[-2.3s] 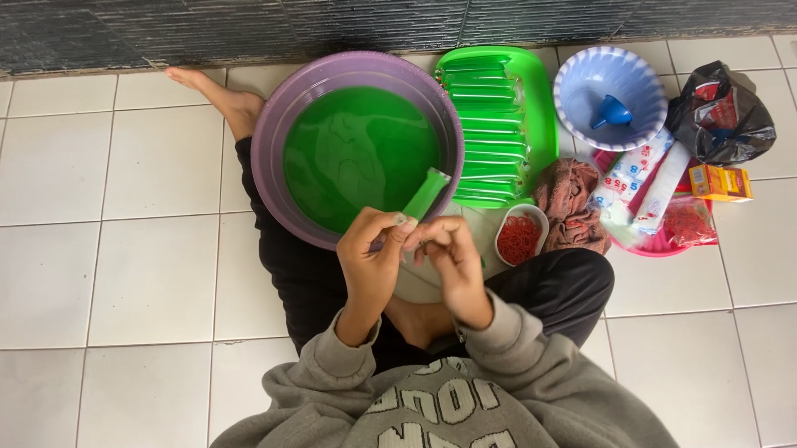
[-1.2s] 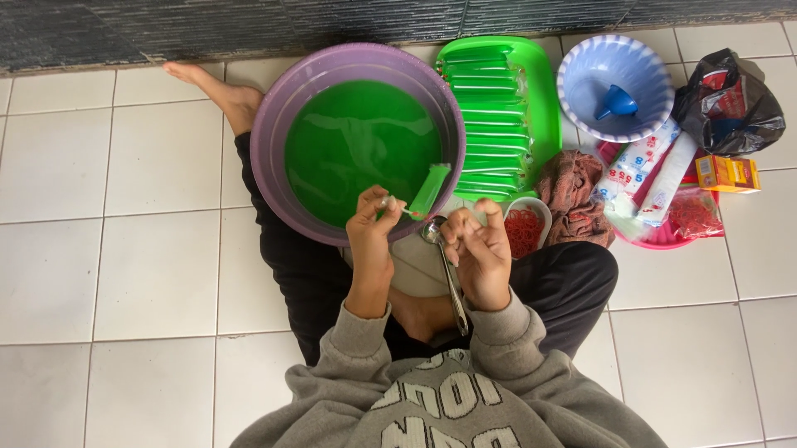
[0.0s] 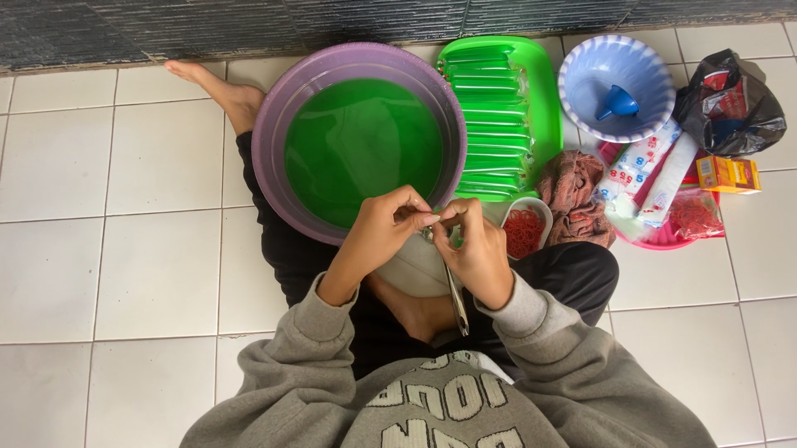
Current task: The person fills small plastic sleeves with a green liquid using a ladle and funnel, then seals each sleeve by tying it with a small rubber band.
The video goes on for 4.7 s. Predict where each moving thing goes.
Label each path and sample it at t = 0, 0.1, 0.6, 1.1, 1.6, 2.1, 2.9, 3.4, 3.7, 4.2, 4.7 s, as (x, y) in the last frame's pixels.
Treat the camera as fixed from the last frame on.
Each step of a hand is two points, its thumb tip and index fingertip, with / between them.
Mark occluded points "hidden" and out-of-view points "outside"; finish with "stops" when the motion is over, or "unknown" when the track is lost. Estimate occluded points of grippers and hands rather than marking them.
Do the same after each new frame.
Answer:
plastic sleeve filled with green liquid: (453, 231) (454, 235) (454, 240) (465, 239) (462, 218) (452, 227) (430, 223) (428, 230) (427, 212) (425, 182) (431, 194)
left hand: (434, 217)/(429, 211) (431, 222)/(429, 217) (429, 232)/(432, 220) (435, 223)/(434, 217) (442, 203)/(441, 201) (443, 211)/(446, 195) (406, 192)/(411, 199) (398, 198)/(405, 206) (419, 200)/(423, 210) (426, 206)/(424, 205) (427, 217)/(418, 209)
right hand: (438, 225)/(450, 216) (440, 227)/(449, 219) (442, 231)/(442, 220) (439, 222)/(456, 209) (456, 204)/(491, 198) (452, 209)/(467, 195) (449, 216)/(444, 196) (452, 217)/(469, 164) (423, 217)/(445, 183) (429, 208)/(443, 192) (432, 215)/(439, 200)

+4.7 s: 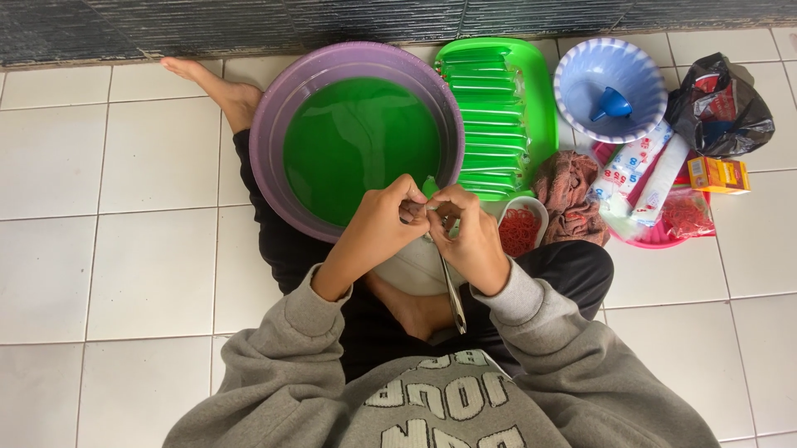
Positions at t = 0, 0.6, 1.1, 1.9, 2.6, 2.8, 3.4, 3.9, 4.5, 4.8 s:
plastic sleeve filled with green liquid: (431, 190) (462, 227) (429, 229) (416, 217) (405, 212) (427, 227) (424, 232) (441, 231) (434, 233) (451, 238)
left hand: (427, 213)/(418, 206) (442, 218)/(440, 205) (431, 211)/(427, 206) (410, 197)/(411, 198) (408, 219)/(430, 224) (408, 216)/(427, 221) (409, 214)/(420, 208) (415, 216)/(407, 210) (420, 211)/(422, 217) (411, 215)/(416, 227)
right hand: (432, 212)/(440, 197) (438, 222)/(452, 183) (441, 211)/(438, 163) (431, 231)/(424, 196) (442, 218)/(453, 167) (439, 215)/(449, 167) (426, 218)/(450, 172) (427, 211)/(431, 196) (434, 212)/(437, 218) (445, 235)/(441, 231)

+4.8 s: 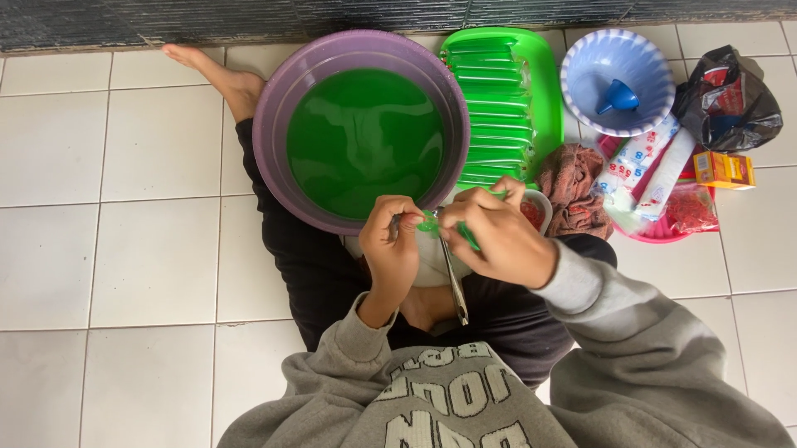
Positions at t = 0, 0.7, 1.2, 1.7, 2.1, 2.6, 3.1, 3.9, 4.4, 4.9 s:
plastic sleeve filled with green liquid: (456, 229) (420, 218) (416, 224) (409, 208) (432, 234) (451, 226) (496, 178) (495, 117) hidden hidden
left hand: (416, 205)/(420, 218) (415, 217)/(422, 221) (410, 206)/(396, 210) (413, 207)/(404, 220) (413, 206)/(396, 213) (418, 200)/(406, 203) (456, 155)/(451, 154) (502, 147)/(495, 115) (508, 190)/(507, 180) (527, 217)/(526, 210)
right hand: (450, 226)/(446, 222) (453, 214)/(443, 170) (429, 216)/(461, 154) (423, 209)/(429, 184) (425, 212)/(416, 213) (470, 200)/(466, 198) (532, 189)/(535, 186) (518, 110)/(530, 116) (548, 173)/(553, 172) (550, 208)/(552, 205)

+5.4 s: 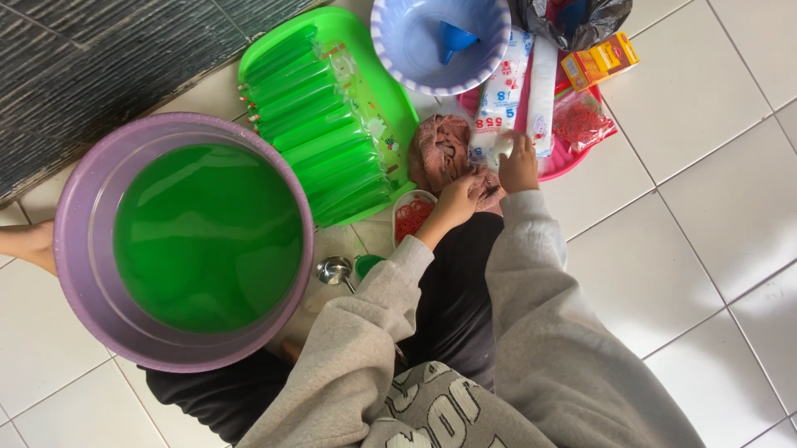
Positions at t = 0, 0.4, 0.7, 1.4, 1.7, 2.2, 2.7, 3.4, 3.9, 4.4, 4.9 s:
stack of clear plastic sleeves: (504, 149) (495, 177) (497, 180) (264, 363) (273, 354) (258, 345) (300, 326) (323, 326) stops
single empty clear plastic sleeve: hidden hidden hidden hidden hidden hidden hidden hidden (318, 317) (227, 341) (196, 378)
green funnel: (369, 266) (369, 266) (369, 266) (369, 266) (369, 266) (369, 266) (369, 266) (369, 266) (369, 266) (351, 242) (192, 363)
left hand: (482, 187)/(484, 177) (479, 195)/(476, 177) (476, 184)/(477, 181) (244, 367)/(160, 369) (247, 366)/(212, 364) (237, 348)/(224, 347) (294, 314)/(290, 304) (298, 309)/(297, 308) (272, 351)/(279, 340) (209, 340)/(232, 318) (224, 357)/(217, 361)
right hand: (501, 156)/(510, 133) (492, 172)/(507, 159) (488, 183)/(501, 175) (321, 346)/(313, 338) (304, 340)/(307, 321) (292, 313)/(294, 300) (301, 303)/(300, 300) (320, 285)/(321, 286) (351, 285)/(354, 276) (365, 253)/(370, 244) (226, 388)/(236, 380)

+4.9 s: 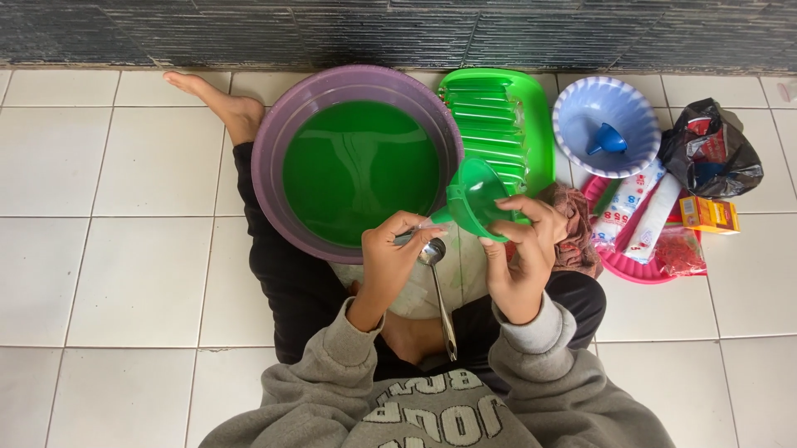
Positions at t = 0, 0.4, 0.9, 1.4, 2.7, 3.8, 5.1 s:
green funnel: (474, 200) (477, 197) (463, 205) (460, 206) (404, 258) (379, 238) (369, 235)
metal ladle: (440, 292) (440, 292) (440, 292) (440, 292) (440, 292) (453, 187) (417, 157)
left hand: (444, 226)/(436, 227) (438, 224)/(438, 221) (428, 227)/(424, 225) (430, 230)/(423, 231) (401, 265)/(384, 237) (386, 255)/(367, 220) (376, 246)/(356, 218)
right hand: (482, 232)/(486, 233) (486, 226)/(489, 226) (473, 232)/(477, 235) (471, 233)/(474, 235) (460, 259)/(476, 241) (480, 231)/(479, 222) (435, 172)/(425, 168)

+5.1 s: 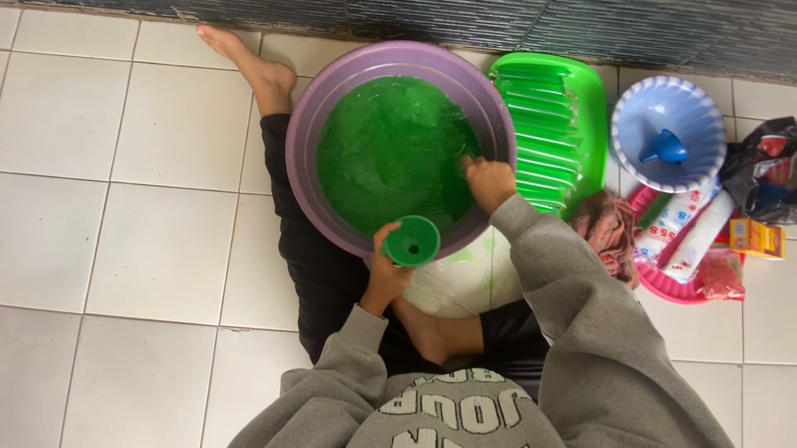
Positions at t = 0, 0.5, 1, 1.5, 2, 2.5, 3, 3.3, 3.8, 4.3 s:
green funnel: (411, 241) (414, 245) (419, 249) stops
metal ladle: (463, 156) (434, 210) (437, 140) (395, 123) (401, 200) (475, 161) (420, 107) (431, 143) (450, 207) hidden
left hand: (417, 253)/(398, 221) (419, 260)/(402, 225) (419, 261)/(406, 229) stops
right hand: (478, 171)/(467, 164) (462, 214)/(446, 211) (462, 150)/(450, 144) (413, 146)/(400, 135) (432, 204)/(411, 201) (502, 170)/(494, 161) (428, 129)/(421, 118) (401, 157)/(385, 149) (470, 204)/(471, 214) (475, 137)/(475, 137)

